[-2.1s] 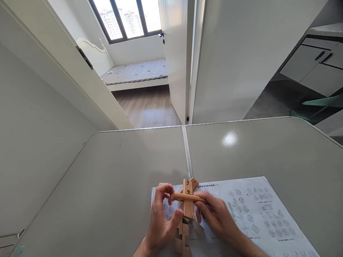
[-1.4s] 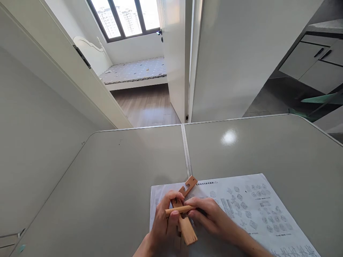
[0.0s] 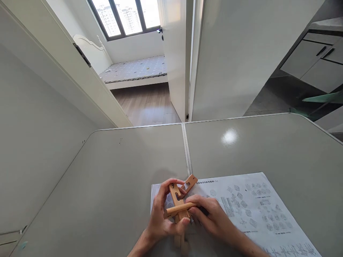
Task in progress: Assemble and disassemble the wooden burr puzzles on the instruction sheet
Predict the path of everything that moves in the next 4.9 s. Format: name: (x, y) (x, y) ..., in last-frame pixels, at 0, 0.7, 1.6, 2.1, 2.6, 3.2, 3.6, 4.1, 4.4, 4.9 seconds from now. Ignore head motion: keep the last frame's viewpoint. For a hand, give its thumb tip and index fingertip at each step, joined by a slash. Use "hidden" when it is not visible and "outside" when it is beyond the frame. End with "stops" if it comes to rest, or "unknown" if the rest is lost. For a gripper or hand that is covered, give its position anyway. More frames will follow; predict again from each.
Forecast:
left hand: (189, 222)/(180, 184) (181, 213)/(179, 181) (192, 227)/(182, 184) (193, 231)/(183, 186) (194, 229)/(183, 187) (196, 229)/(183, 187) (196, 227)/(184, 187) (194, 226)/(181, 181) (193, 219)/(182, 184) (188, 212)/(166, 183)
right hand: (189, 208)/(185, 212) (189, 211)/(180, 204) (189, 208)/(183, 206) (189, 210)/(182, 207) (188, 210)/(182, 210) (190, 207)/(185, 208) (190, 206)/(184, 207) (191, 205)/(184, 203) (192, 202)/(185, 199) (199, 195)/(194, 183)

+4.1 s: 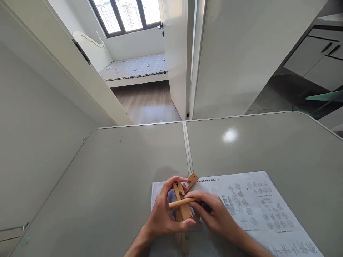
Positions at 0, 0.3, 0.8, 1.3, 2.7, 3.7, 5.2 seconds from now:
wooden cross burr puzzle: (182, 202) (182, 199) (179, 198) (175, 193) (181, 198) (165, 188) (179, 198)
flat notched wooden slat: (190, 182) (190, 182) (190, 182) (190, 181) (186, 187) (189, 189) (198, 208)
left hand: (195, 224)/(181, 180) (193, 217)/(182, 182) (189, 210)/(167, 181) (184, 200)/(164, 174) (192, 216)/(171, 180) (149, 182)/(173, 175) (176, 205)/(184, 183)
right hand: (191, 203)/(184, 201) (192, 200)/(185, 197) (199, 193)/(194, 182) (190, 195)/(186, 178) (193, 192)/(190, 186) (193, 191)/(191, 190) (200, 204)/(198, 203)

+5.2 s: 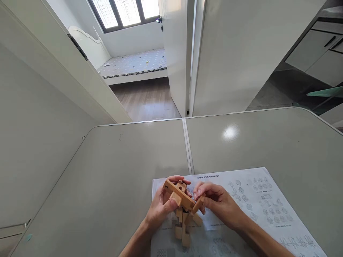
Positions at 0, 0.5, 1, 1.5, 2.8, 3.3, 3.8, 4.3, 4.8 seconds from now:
wooden cross burr puzzle: (178, 194) (178, 193) (175, 190) (174, 190) (176, 193) (180, 195) (183, 199) stops
flat notched wooden slat: (198, 204) (192, 207) (190, 206) (192, 199) (193, 194) (191, 195) stops
left hand: (176, 202)/(184, 180) (174, 195)/(183, 179) (172, 193)/(180, 179) (176, 200)/(176, 176) (184, 208)/(179, 176) (189, 213)/(183, 179) (195, 225)/(185, 182) (195, 216)/(179, 183) (196, 218)/(181, 181)
right hand: (200, 200)/(198, 199) (198, 201)/(196, 197) (197, 203)/(196, 198) (197, 207)/(196, 196) (196, 196)/(190, 188) (195, 199)/(189, 191) (197, 206)/(192, 191) (200, 206)/(191, 191) (192, 205)/(189, 191)

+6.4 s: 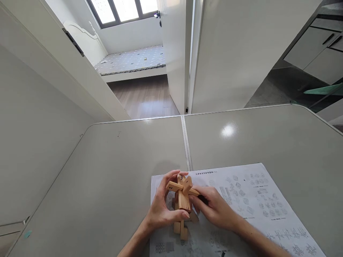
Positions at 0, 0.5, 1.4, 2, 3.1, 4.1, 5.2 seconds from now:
wooden cross burr puzzle: (183, 191) (208, 159) (183, 198) (183, 196) (184, 197) (233, 160) (253, 166)
flat notched wooden slat: (186, 186) (206, 154) (190, 194) (188, 192) (189, 195) (233, 155) (253, 160)
left hand: (189, 220)/(180, 173) (185, 194)/(180, 170) (189, 241)/(185, 176) (191, 231)/(185, 178) (192, 232)/(186, 175) (187, 199)/(187, 177) (186, 197)/(189, 184)
right hand: (189, 197)/(195, 209) (210, 168)/(204, 177) (190, 206)/(195, 216) (190, 204)/(196, 213) (194, 201)/(189, 201) (243, 165)/(243, 167) (261, 171)/(261, 175)

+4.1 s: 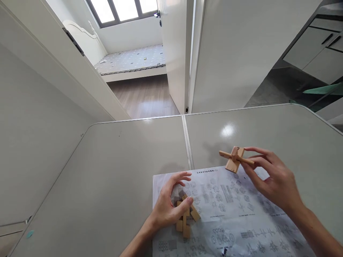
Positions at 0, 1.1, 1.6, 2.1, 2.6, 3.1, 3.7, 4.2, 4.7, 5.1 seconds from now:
wooden cross burr puzzle: (235, 158) (255, 164) (259, 161) stops
flat notched wooden slat: (235, 153) (254, 158) (258, 155) stops
notched light wooden block: (180, 221) (180, 221) (180, 221) (180, 221) (179, 216) (182, 199) (185, 182) (189, 181) (188, 181) (172, 165)
light wooden block with small notch: (186, 223) (186, 223) (186, 223) (186, 223) (187, 219) (190, 199) (191, 182) (194, 180) stops
light wooden block with wide notch: (193, 211) (193, 211) (193, 211) (193, 211) (195, 207) (199, 185) (202, 171) (203, 168) stops
left hand: (189, 197)/(189, 175) (188, 195)/(191, 183) (183, 188)/(188, 181) (194, 250)/(192, 191) (185, 234)/(184, 193) (189, 213)/(185, 179) (192, 193)/(188, 167) (197, 193)/(193, 165) (200, 198)/(194, 168) (160, 152)/(179, 156)
right hand: (244, 164)/(244, 165) (261, 169)/(262, 173) (268, 174)/(277, 168) (230, 217)/(227, 213) (206, 220)/(194, 213) (204, 192)/(200, 192) (206, 179)/(204, 175) (206, 176)/(205, 173) (207, 178)/(205, 172) (208, 176)/(206, 165)

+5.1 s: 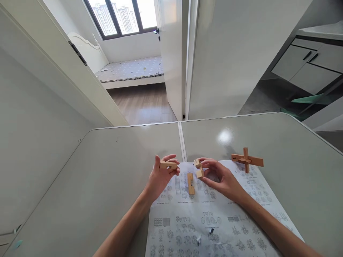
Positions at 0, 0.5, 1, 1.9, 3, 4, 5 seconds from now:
notched light wooden block: (168, 166) (167, 169) (170, 168) (174, 164) (184, 172) (189, 178) (189, 181)
light wooden block with wide notch: (199, 168) (199, 169) (201, 169) (200, 169) (200, 169) (194, 184) (193, 184)
left hand: (157, 154)/(176, 158) (161, 156)/(177, 169) (161, 157)/(180, 158) (178, 166)/(182, 164) (179, 170)/(182, 174) (184, 175)/(189, 172) (191, 184)/(194, 172)
right hand: (202, 178)/(201, 167) (200, 180)/(201, 162) (200, 180)/(202, 162) (200, 179)/(201, 162) (200, 179)/(201, 162) (195, 193)/(198, 175) (194, 194)/(195, 176)

